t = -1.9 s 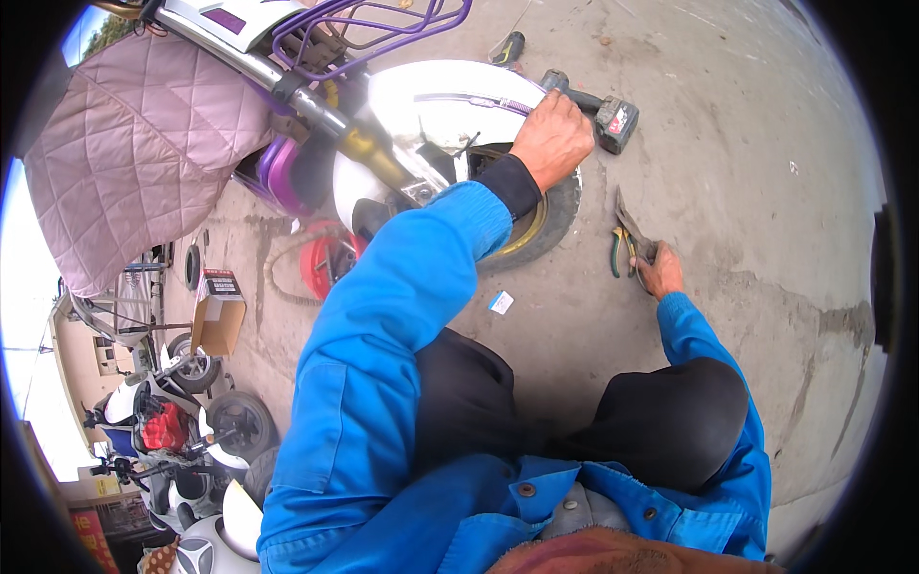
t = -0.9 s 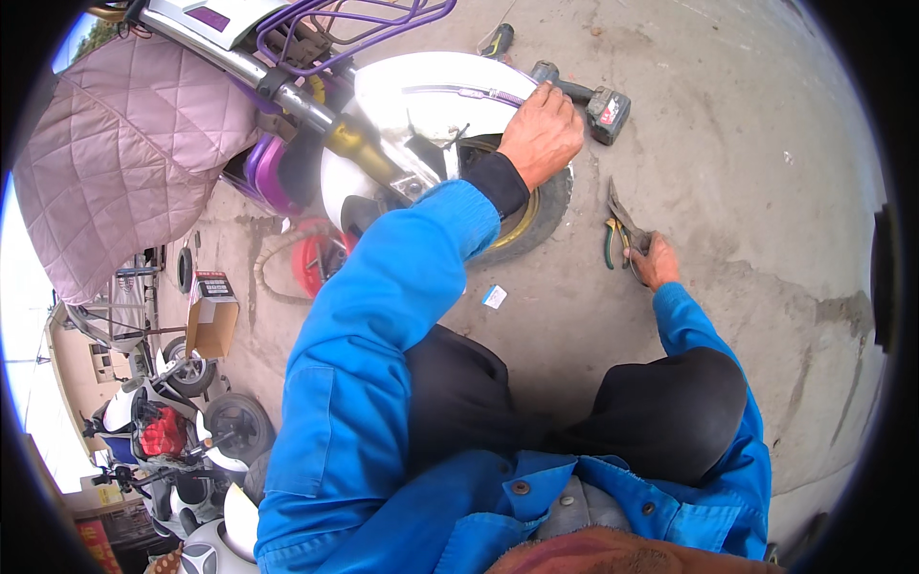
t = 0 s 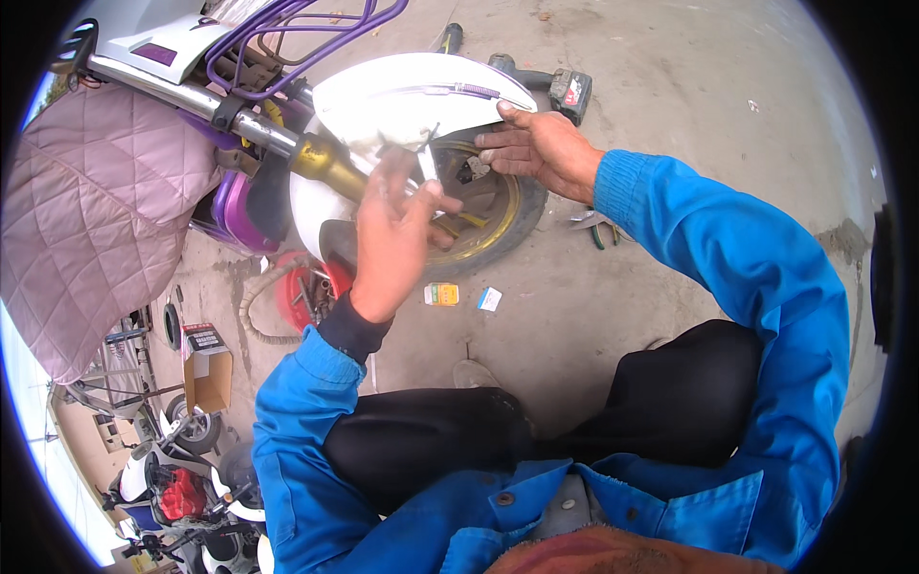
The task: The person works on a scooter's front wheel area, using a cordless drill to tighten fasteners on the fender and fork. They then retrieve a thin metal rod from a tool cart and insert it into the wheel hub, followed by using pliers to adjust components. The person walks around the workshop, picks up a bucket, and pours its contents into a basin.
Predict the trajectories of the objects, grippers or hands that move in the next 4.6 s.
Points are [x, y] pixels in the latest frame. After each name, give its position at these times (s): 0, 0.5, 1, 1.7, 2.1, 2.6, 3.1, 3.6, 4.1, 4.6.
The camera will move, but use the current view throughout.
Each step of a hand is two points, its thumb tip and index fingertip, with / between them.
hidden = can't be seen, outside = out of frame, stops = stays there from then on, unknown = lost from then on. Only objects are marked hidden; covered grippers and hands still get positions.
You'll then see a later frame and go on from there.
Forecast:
black and green cordless drill: [449, 39] [449, 39] [449, 39] [449, 39] [449, 39] [449, 39] [449, 39] [436, 65] [484, 47] [656, 7]
left hand: [432, 179]/[395, 153] [429, 161]/[425, 151] [423, 153]/[428, 152] [405, 139]/[419, 140] [402, 142]/[418, 140] [397, 146]/[419, 149] [390, 166]/[413, 166] [402, 162]/[433, 166] [404, 156]/[432, 163] [457, 216]/[415, 171]
right hand: [502, 103]/[491, 123] [494, 110]/[476, 125] [495, 112]/[482, 125] [495, 117]/[485, 129] [498, 113]/[494, 133] [564, 103]/[568, 105] [494, 86]/[480, 69] [453, 83]/[452, 54] [476, 26]/[496, 28] [716, 5]/[683, 22]

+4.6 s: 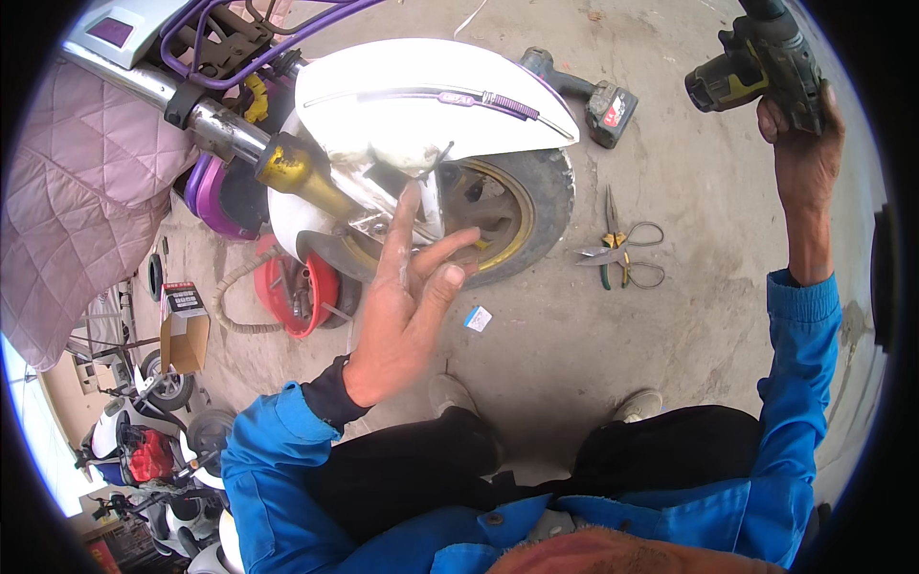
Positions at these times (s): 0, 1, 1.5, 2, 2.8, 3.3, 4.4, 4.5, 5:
black and green cordless drill: [764, 65] outside outside [394, 529] [304, 483] [234, 482] [236, 468] [242, 468] [265, 468]
left hand: [457, 266]/[414, 191] [610, 371]/[583, 244] [453, 253]/[398, 185] [445, 215]/[439, 156] [435, 212]/[436, 165] [437, 211]/[433, 156] [444, 210]/[432, 154] stops
right hand: [818, 82]/[775, 82] [581, 312]/[553, 231] [542, 247]/[532, 168] [529, 233]/[515, 164] [528, 234]/[519, 162] [528, 229]/[520, 176] [518, 230]/[515, 183] stops

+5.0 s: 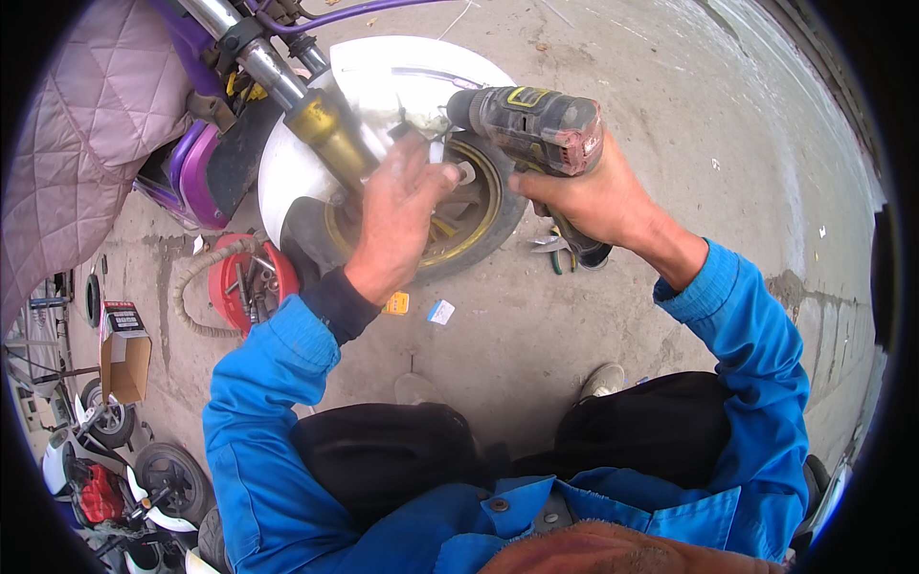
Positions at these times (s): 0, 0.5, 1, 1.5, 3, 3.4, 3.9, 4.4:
black and green cordless drill: [540, 138] [537, 106] [537, 97] [534, 101] [528, 113] [523, 138] [524, 145] [514, 95]
left hand: [457, 166]/[424, 135] [453, 165]/[426, 135] [452, 164]/[429, 133] [453, 162]/[431, 136] [454, 163]/[426, 133] [453, 157]/[450, 140] [451, 159]/[454, 149] [448, 159]/[441, 136]
right hand: [520, 182]/[513, 150] [523, 160]/[509, 124] [527, 149]/[519, 121] [522, 153]/[512, 125] [518, 160]/[512, 143] [510, 178]/[501, 152] [508, 190]/[506, 160] [517, 152]/[515, 137]

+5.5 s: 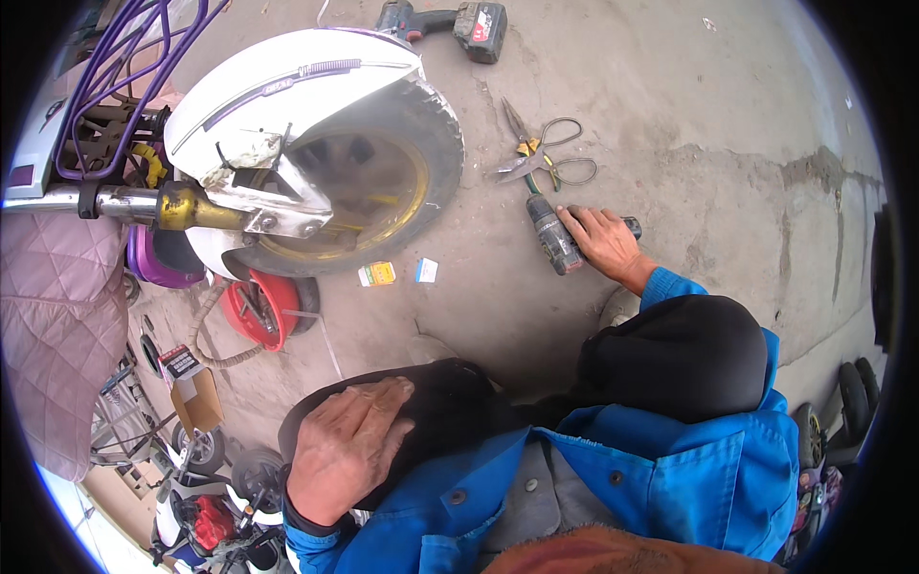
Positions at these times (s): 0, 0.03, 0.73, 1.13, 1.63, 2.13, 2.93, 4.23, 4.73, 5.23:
black and green cordless drill: [563, 234] [563, 235] [584, 197] [544, 264] [521, 274] [521, 274] hidden hidden hidden hidden
left hand: [407, 433]/[410, 389] [404, 428]/[404, 385] [405, 444]/[390, 409] [412, 425]/[399, 407] [440, 401]/[436, 399] [394, 526]/[387, 516] [250, 569]/[243, 563] [149, 423]/[155, 425] [141, 417]/[146, 418] [145, 430]/[147, 431]
right hand: [584, 237]/[564, 208] [584, 237]/[564, 208] [591, 219]/[592, 202] [580, 261]/[546, 235] [599, 183]/[598, 183] [550, 421]/[556, 405] [199, 449]/[210, 439] [89, 310]/[94, 308] [87, 321]/[91, 319] [90, 349]/[93, 348]

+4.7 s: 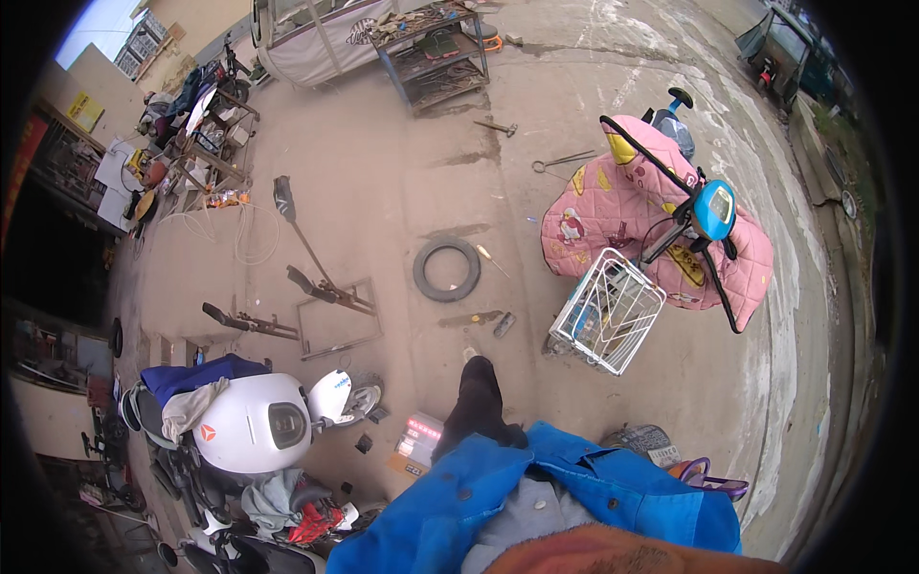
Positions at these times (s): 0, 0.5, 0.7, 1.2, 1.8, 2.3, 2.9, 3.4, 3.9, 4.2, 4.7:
thin black zip tie: hidden hidden hidden hidden hidden hidden hidden [380, 71] [380, 71] [400, 83] [453, 124]
left hand: [427, 469]/[424, 466] [368, 368]/[365, 364] [364, 351]/[361, 348] [413, 280]/[410, 281] [375, 119]/[375, 120] [384, 72]/[386, 72] [412, 55]/[414, 54] [383, 68]/[383, 70] [376, 72]/[375, 76] [398, 87]/[399, 91] [457, 122]/[459, 128]
right hand: [575, 397]/[572, 397] [528, 334]/[526, 337] [535, 299]/[535, 303] [559, 185]/[563, 189] [416, 34]/[418, 30] [412, 37]/[420, 31] [406, 35]/[418, 30] [411, 38]/[421, 32] [403, 40]/[409, 35] [380, 87]/[382, 96] [438, 113]/[448, 120]

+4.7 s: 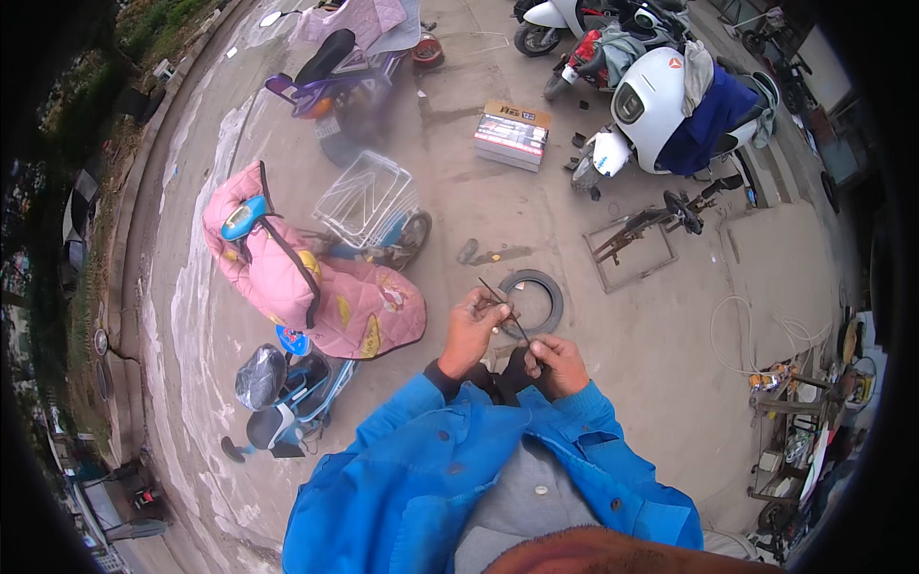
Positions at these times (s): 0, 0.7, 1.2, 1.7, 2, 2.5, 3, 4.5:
thin black zip tie: [513, 319] [509, 112] [474, 41] outside outside outside outside outside
left hand: [506, 309]/[503, 304] [492, 104]/[491, 108] [453, 35]/[455, 41] outside outside outside outside [401, 6]/[398, 11]
right hand: [534, 344]/[522, 345] [540, 118]/[539, 128] [500, 39]/[500, 47] outside/[468, 5] outside outside outside outside/[391, 1]

